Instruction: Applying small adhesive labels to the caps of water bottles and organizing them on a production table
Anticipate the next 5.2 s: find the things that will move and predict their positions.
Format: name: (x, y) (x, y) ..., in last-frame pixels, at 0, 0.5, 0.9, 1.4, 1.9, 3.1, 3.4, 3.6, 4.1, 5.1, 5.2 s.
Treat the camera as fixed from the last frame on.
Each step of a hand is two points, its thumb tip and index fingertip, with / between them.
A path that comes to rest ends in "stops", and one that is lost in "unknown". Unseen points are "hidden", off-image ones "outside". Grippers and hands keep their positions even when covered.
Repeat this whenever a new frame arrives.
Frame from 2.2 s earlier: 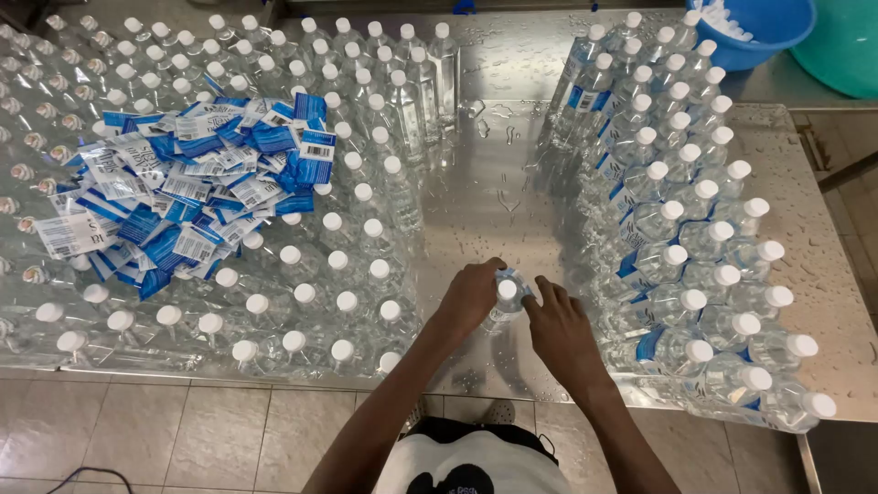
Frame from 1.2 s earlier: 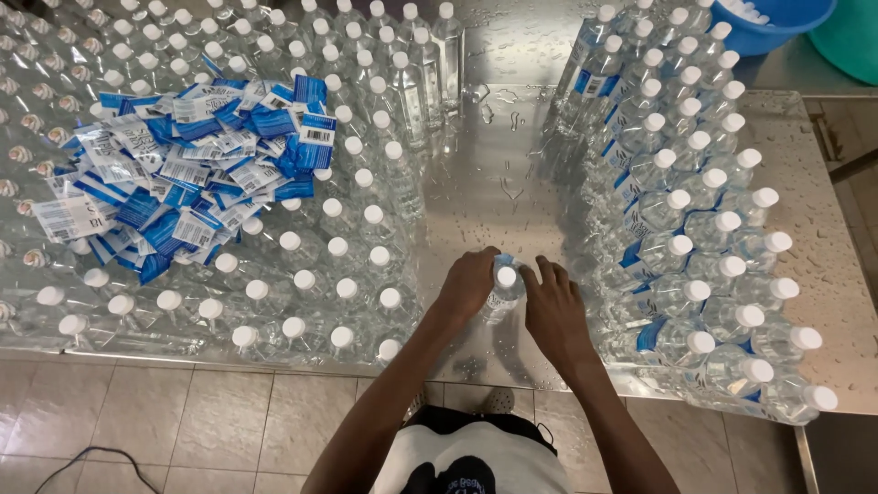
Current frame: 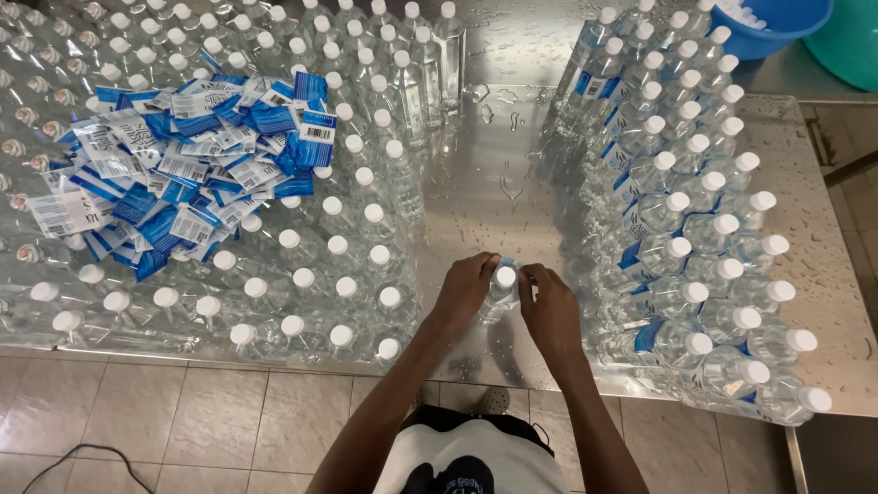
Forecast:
blue and white label sleeve: (506, 266) (503, 270) (504, 270) (504, 270) (504, 270) (501, 272) (500, 291) stops
left hand: (498, 256)/(503, 258) (490, 266)/(496, 257) (493, 263)/(504, 260) (491, 290)/(491, 255) (485, 264)/(492, 253) (481, 288)/(473, 251) (471, 284)/(481, 273) (472, 304)/(476, 299) (476, 301)/(473, 296) (480, 305)/(471, 301) (475, 304)/(467, 300)
right hand: (523, 276)/(523, 273) (525, 280)/(522, 267) (526, 279)/(515, 268) (520, 299)/(523, 265) (529, 277)/(522, 260) (514, 291)/(529, 261) (532, 285)/(520, 273) (529, 295)/(520, 293) (524, 298)/(515, 300) (510, 306)/(507, 307) (513, 304)/(510, 305)

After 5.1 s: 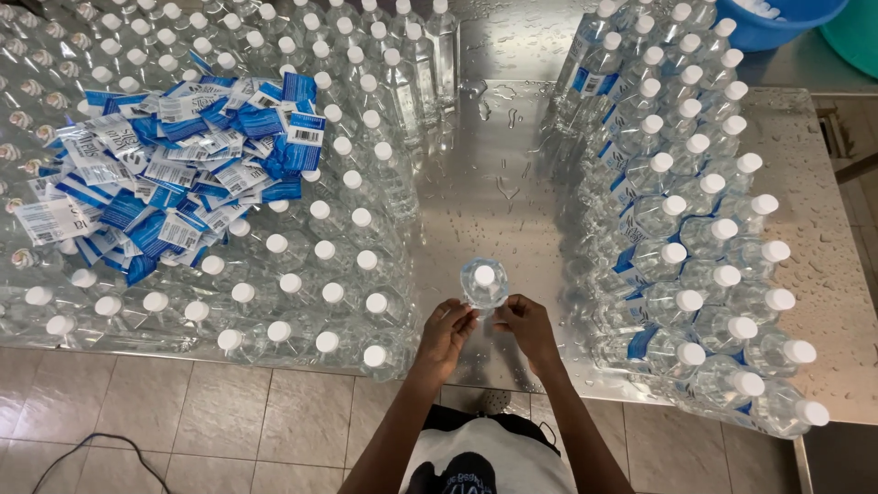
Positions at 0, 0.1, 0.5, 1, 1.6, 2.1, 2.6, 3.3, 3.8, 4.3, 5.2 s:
clear water bottle with white cap: (484, 287) (483, 287) (483, 286) (482, 284) (482, 282) (481, 288) (483, 303) (480, 307) (483, 301) (481, 305) (472, 312)
blue and white label sleeve: (484, 285) (483, 287) (483, 287) (482, 284) (482, 281) (481, 286) (479, 303) (480, 307) (483, 301) (481, 306) (471, 313)
left hand: (468, 306)/(460, 302) (464, 305)/(456, 301) (457, 271)/(460, 264) (462, 260)/(466, 255) (469, 255)/(478, 254) (465, 270)/(485, 255) (461, 298)/(469, 299) (458, 285)/(461, 274) (462, 285)/(472, 271) (457, 282)/(472, 278) (452, 316)/(455, 285)
right hand: (497, 309)/(494, 309) (500, 306)/(497, 307) (506, 277)/(500, 278) (515, 275)/(508, 276) (503, 263)/(488, 254) (507, 261)/(497, 249) (478, 309)/(472, 289) (480, 316)/(487, 280) (510, 294)/(493, 278) (504, 298)/(497, 272) (498, 316)/(497, 289)

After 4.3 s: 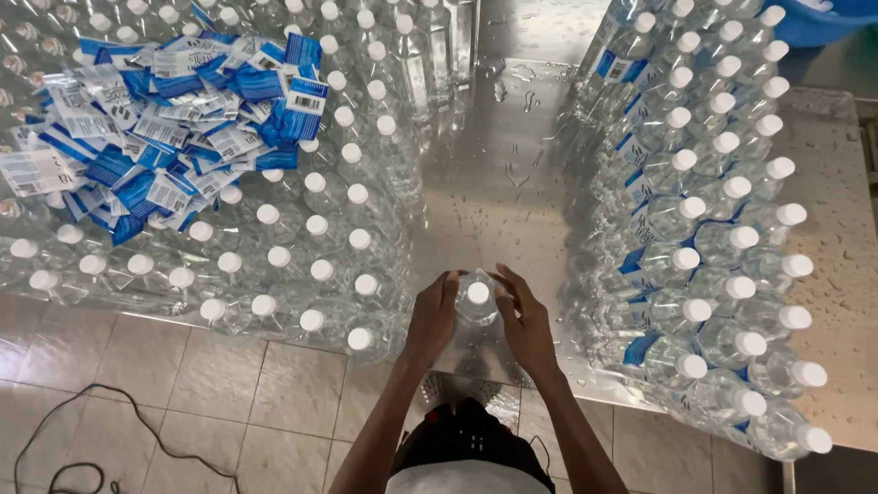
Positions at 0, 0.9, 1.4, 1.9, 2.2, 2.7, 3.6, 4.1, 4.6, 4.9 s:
clear water bottle with white cap: (477, 298) (457, 310) (463, 303) (465, 301) (468, 298) (466, 299) (462, 296) stops
blue and white label sleeve: (477, 299) (455, 312) (461, 304) (463, 302) (466, 299) (465, 300) (462, 297) (463, 296) (467, 297) (464, 290)
left hand: (454, 272)/(471, 269) (446, 307)/(452, 275) (471, 325)/(451, 274) (476, 332)/(449, 270) (474, 323)/(452, 272) (467, 323)/(447, 283) (464, 330)/(461, 320) (454, 319)/(447, 287) (442, 301)/(447, 297) (443, 291)/(454, 273)
right hand: (502, 293)/(497, 265) (494, 312)/(496, 283) (503, 313)/(504, 286) (495, 317)/(499, 294) (479, 322)/(498, 291) (482, 326)/(495, 310) (492, 329)/(482, 318) (498, 303)/(498, 286) (503, 291)/(499, 285) (492, 288)/(484, 270)

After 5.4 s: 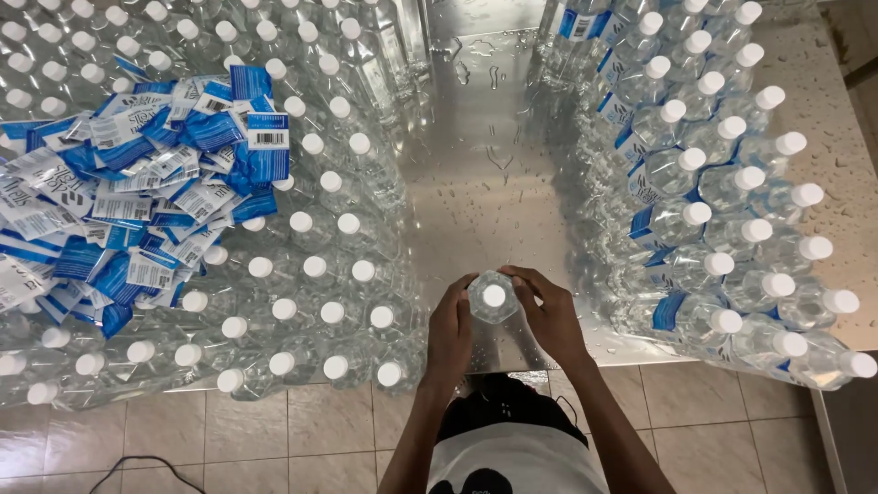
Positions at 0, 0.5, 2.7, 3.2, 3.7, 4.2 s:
clear water bottle with white cap: (492, 298) (494, 297) hidden (577, 62) stops
blue and white label sleeve: (492, 299) (494, 298) hidden (578, 55) stops
clear water bottle with white cap: (379, 174) (379, 174) (366, 150) (430, 210) (492, 273) (492, 273)
blue and white label sleeve: (269, 145) (269, 145) (269, 145) (260, 128) (281, 196) (424, 329)
left hand: (463, 294)/(473, 271) (463, 294)/(473, 269) (207, 343)/(221, 326) (283, 183)/(284, 154) (258, 193)/(249, 197) (422, 274)/(436, 315)
right hand: (517, 279)/(503, 267) (518, 277)/(507, 270) (350, 149)/(362, 128) (422, 209)/(437, 193) (476, 252)/(493, 223) (391, 356)/(431, 367)

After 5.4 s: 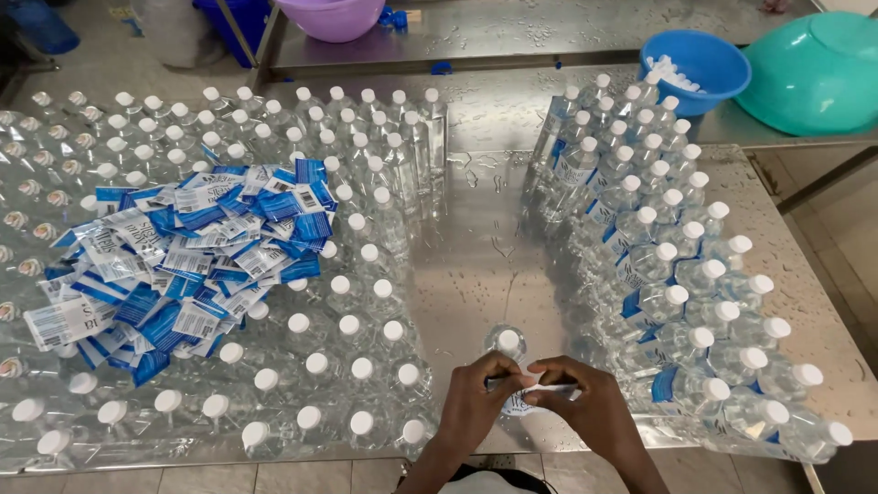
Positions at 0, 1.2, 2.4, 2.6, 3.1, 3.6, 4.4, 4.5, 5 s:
clear water bottle with white cap: (506, 346) (506, 346) (506, 346) (506, 346) (505, 352) (511, 364) stops
blue and white label sleeve: (521, 397) (525, 404) (514, 336) (511, 343) (511, 346) (514, 355) stops
left hand: (533, 379)/(521, 381) (509, 384)/(512, 381) (478, 343)/(494, 325) (496, 340)/(496, 327) (492, 350)/(507, 315) (493, 359)/(500, 331) (498, 347)/(511, 328) stops
right hand: (526, 396)/(531, 372) (532, 384)/(525, 386) (530, 364)/(521, 360) (524, 363)/(512, 357) (491, 385)/(529, 320) (529, 400)/(537, 340) (537, 355)/(522, 328) (538, 355)/(523, 331) (537, 344)/(523, 333)

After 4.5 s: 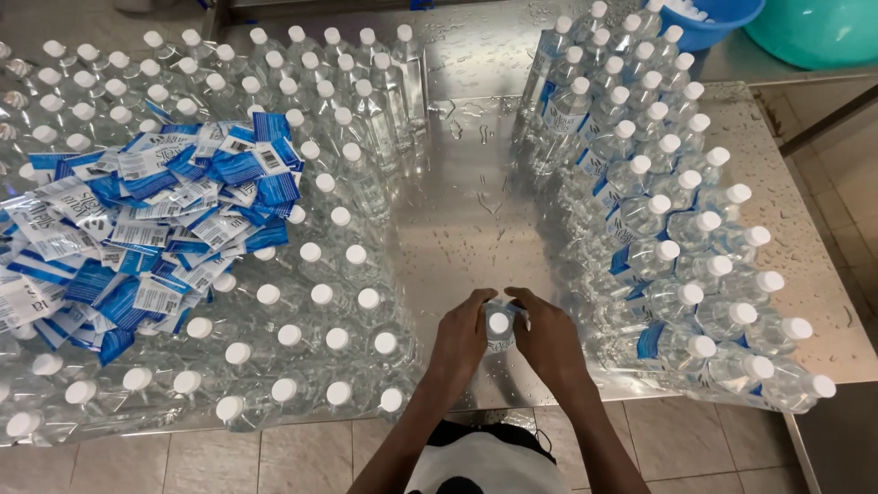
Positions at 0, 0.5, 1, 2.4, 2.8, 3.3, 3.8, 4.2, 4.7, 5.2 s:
left hand: (481, 309)/(495, 291) (482, 306)/(495, 290) (480, 330)/(481, 291) (484, 320)/(480, 304) (476, 323)/(476, 306) (475, 317)/(475, 296) (478, 329)/(477, 297) (475, 317)/(475, 300) (470, 313)/(472, 296) (474, 307)/(482, 293)
right hand: (521, 315)/(506, 291) (521, 304)/(507, 292) (518, 331)/(515, 290) (515, 316)/(513, 291) (519, 319)/(508, 304) (519, 320)/(508, 301) (515, 339)/(520, 301) (519, 324)/(512, 303) (519, 321)/(510, 300) (514, 305)/(499, 295)

